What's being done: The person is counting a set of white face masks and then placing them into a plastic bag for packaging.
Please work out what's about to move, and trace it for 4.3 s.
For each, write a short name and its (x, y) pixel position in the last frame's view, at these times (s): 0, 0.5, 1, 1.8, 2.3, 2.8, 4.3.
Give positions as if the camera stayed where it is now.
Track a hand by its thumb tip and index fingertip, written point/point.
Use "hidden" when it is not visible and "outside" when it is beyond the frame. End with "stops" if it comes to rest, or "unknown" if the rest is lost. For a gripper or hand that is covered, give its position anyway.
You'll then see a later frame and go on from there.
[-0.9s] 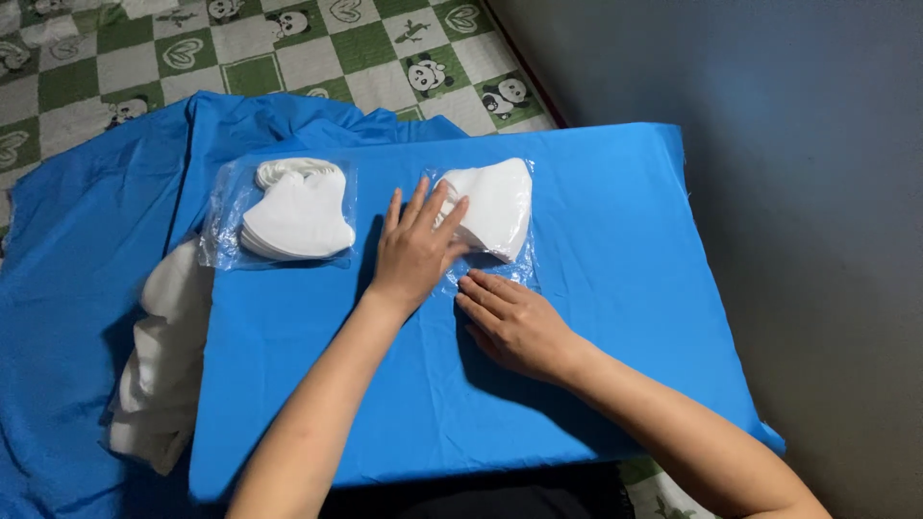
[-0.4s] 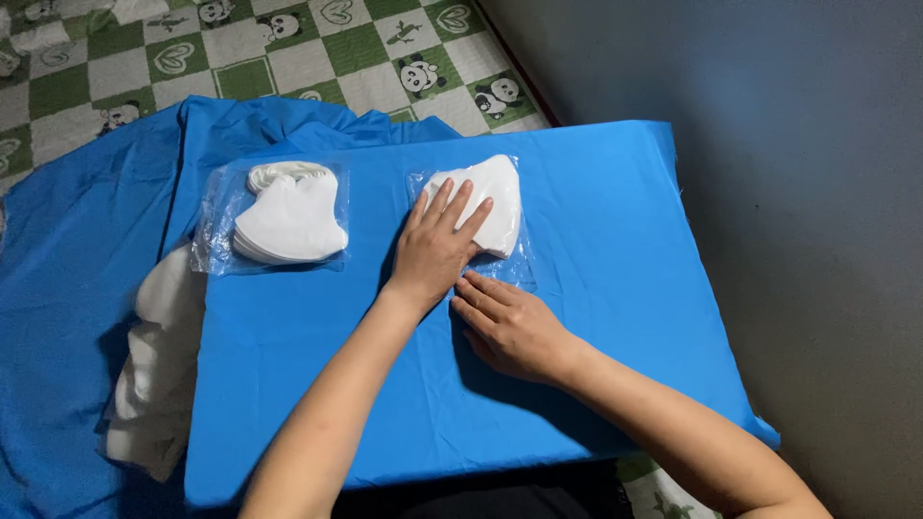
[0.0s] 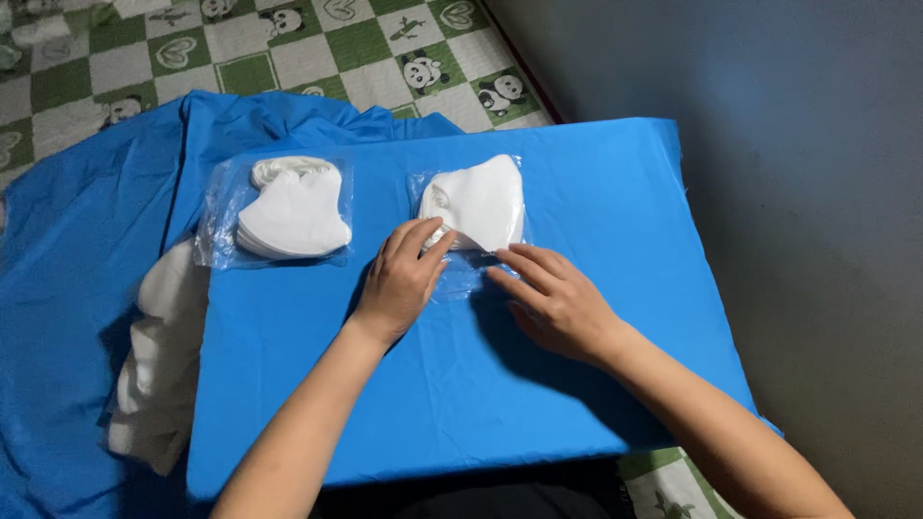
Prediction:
clear plastic bag of white face masks: (472, 212) (470, 208) (469, 206) (468, 240) outside hidden hidden
clear plastic bag of white face masks: (287, 209) (287, 209) (287, 209) (287, 209) (287, 209) (287, 209) (442, 235)
left hand: (444, 258)/(451, 232) (448, 263)/(439, 261) (443, 261)/(433, 254) (444, 274)/(439, 251) (31, 395)/outside (161, 338)/(125, 334) (412, 201)/(411, 195)
right hand: (509, 298)/(491, 273) (539, 291)/(507, 268) (524, 241)/(523, 238) (526, 248)/(529, 226) (531, 242)/(523, 230) (528, 246)/(517, 237) (490, 258)/(513, 193)

